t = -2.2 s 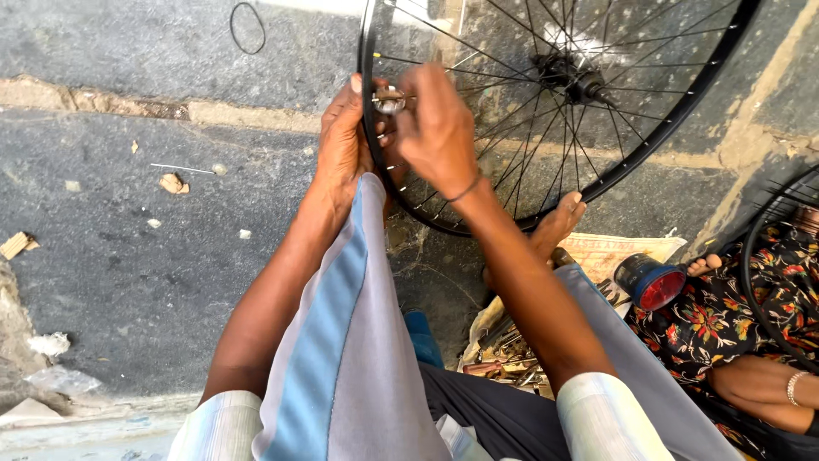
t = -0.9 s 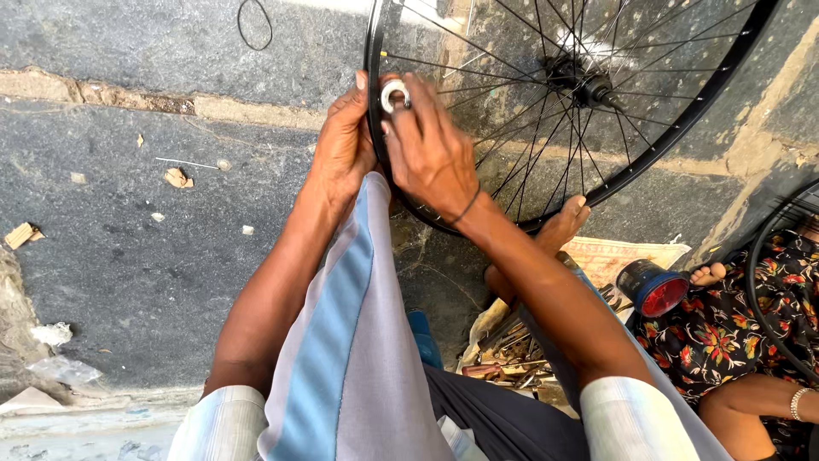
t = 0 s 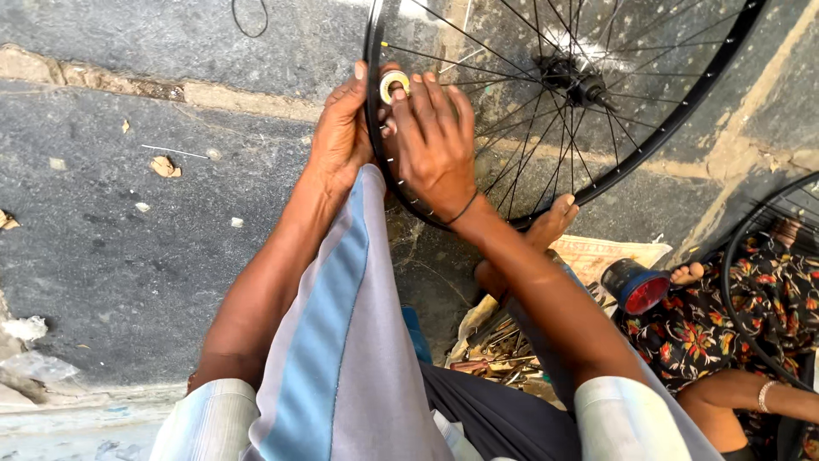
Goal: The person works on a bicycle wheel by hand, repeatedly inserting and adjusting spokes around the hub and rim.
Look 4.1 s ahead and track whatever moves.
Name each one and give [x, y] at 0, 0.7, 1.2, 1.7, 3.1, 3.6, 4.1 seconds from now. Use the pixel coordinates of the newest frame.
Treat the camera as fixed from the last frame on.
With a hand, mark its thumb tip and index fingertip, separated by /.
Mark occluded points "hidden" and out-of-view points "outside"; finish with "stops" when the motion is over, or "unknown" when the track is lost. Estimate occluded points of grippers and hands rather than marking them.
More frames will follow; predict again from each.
round metal spoke wrench: [394, 87] [396, 85] [403, 86] [405, 74] [401, 79] [404, 78] [389, 79]
black spoked bicycle wheel: [566, 74] [569, 71] [580, 75] [574, 75] [583, 80] [581, 85] [572, 76]
left hand: [360, 72]/[386, 75] [366, 74]/[390, 81] [369, 60]/[391, 76] stops
right hand: [405, 115]/[406, 82] [404, 106]/[407, 75] [397, 106]/[407, 80] [414, 85]/[417, 51] [405, 93]/[417, 80] [406, 95]/[418, 83] [402, 88]/[408, 71]

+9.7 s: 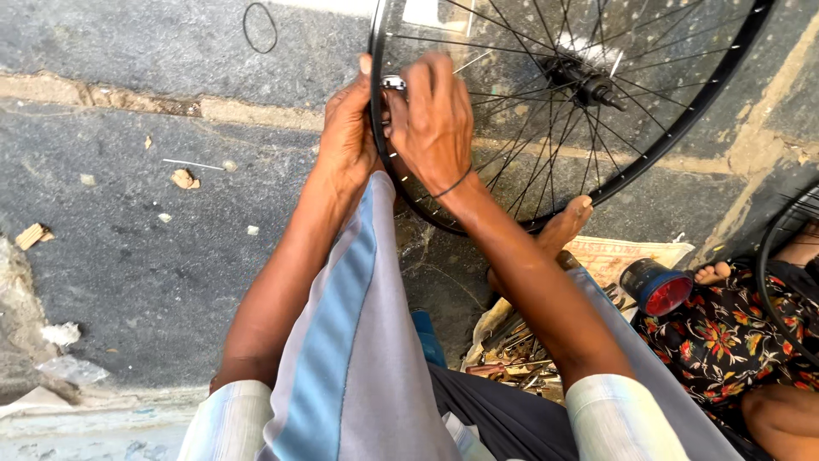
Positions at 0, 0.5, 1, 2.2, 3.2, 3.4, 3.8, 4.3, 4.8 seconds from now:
right hand: [396, 95]/[401, 76] [402, 102]/[398, 74] [395, 94]/[404, 59] [398, 91]/[407, 55] [408, 97]/[416, 79] [407, 95]/[416, 80] [404, 96]/[420, 87] [417, 103]/[413, 87] [397, 92]/[398, 72]

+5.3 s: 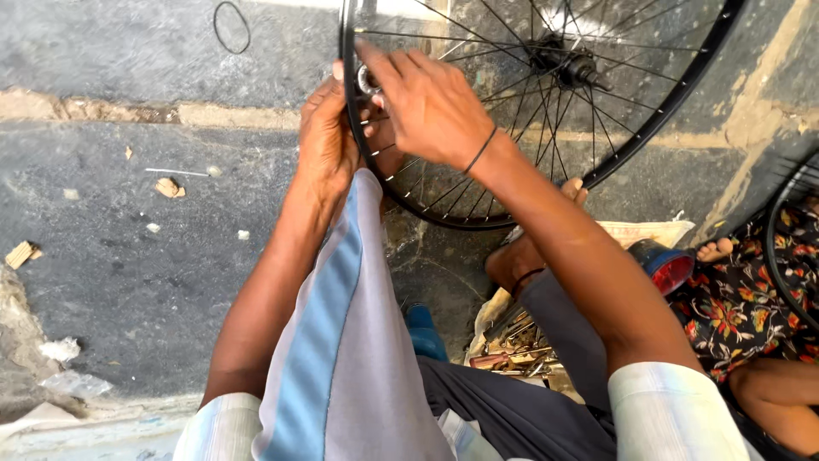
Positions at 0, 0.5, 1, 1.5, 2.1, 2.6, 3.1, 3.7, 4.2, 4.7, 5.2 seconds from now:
round metal spoke wrench: [367, 79] [382, 74] [377, 79] [442, 45] [390, 66] [387, 74] [383, 69] [381, 74] [394, 67] [414, 52] [376, 62]
black spoked bicycle wheel: [553, 58] [568, 61] [567, 59] [566, 52] [570, 56] [571, 62] [567, 63] [558, 64] [577, 61] [569, 57] [567, 58]
left hand: [341, 71]/[366, 74] [351, 67]/[374, 73] [349, 64]/[368, 75] [346, 34]/[367, 58] [354, 54]/[379, 57] [355, 56]/[380, 57] [347, 54]/[373, 64] [351, 59]/[380, 57] [359, 54]/[381, 64] [349, 34]/[368, 55] [351, 52]/[372, 57]
right hand: [396, 91]/[384, 60] [396, 94]/[393, 76] [387, 85]/[385, 70] [432, 53]/[446, 33] [392, 80]/[388, 46] [403, 77]/[401, 60] [385, 87]/[390, 73] [392, 94]/[394, 64] [398, 76]/[396, 64] [418, 58]/[430, 32] [388, 67]/[387, 54]

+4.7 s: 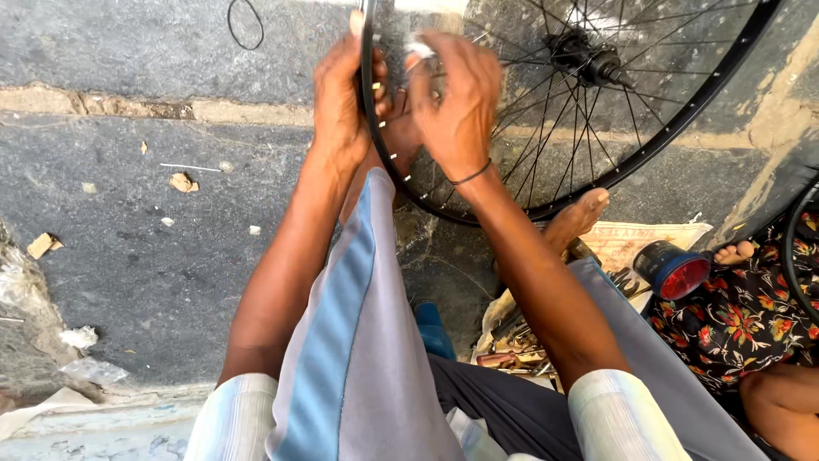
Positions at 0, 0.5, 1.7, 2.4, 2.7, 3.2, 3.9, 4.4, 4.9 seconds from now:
round metal spoke wrench: [420, 50] [381, 60] [389, 52] [385, 56] [393, 60] [386, 60] [421, 65] [392, 75] [391, 74]
left hand: [355, 31]/[373, 52] [356, 49]/[377, 54] [355, 40]/[385, 43] [361, 53]/[380, 60] [357, 45]/[379, 62] [357, 48]/[377, 61] [357, 47]/[380, 66] [359, 58]/[384, 63] [355, 60]/[383, 63]
right hand: [424, 56]/[436, 30] [394, 65]/[393, 52] [394, 74]/[403, 56] [398, 76]/[392, 41] [397, 85]/[401, 61] [389, 69]/[399, 52] [443, 70]/[451, 42] [395, 102]/[387, 51] [399, 93]/[403, 62]

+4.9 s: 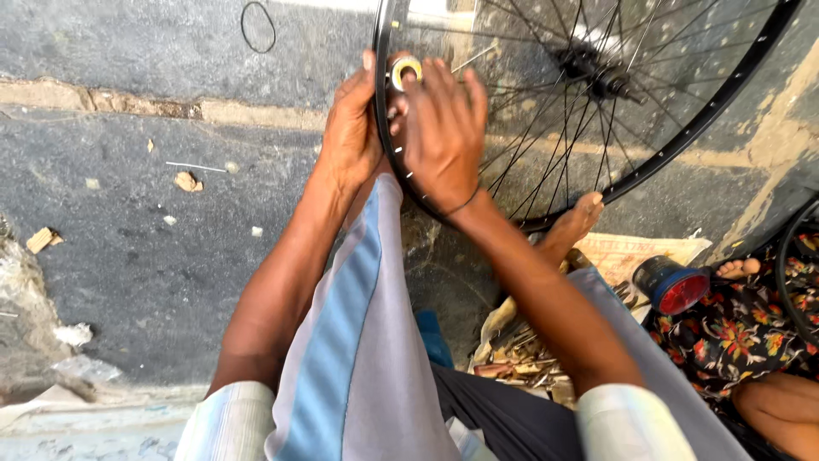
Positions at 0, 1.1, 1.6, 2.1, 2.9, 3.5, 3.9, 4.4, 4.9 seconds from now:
round metal spoke wrench: [406, 73] [401, 67] [401, 61] [416, 60] [441, 57] [407, 66] [400, 68] [398, 66] [389, 71]
right hand: [413, 92]/[418, 62] [405, 81]/[414, 57] [412, 66]/[418, 33] [417, 86]/[407, 57] [431, 65]/[438, 36] [408, 96]/[410, 58] [412, 85]/[407, 60] [418, 85]/[417, 59] [411, 82]/[405, 60]

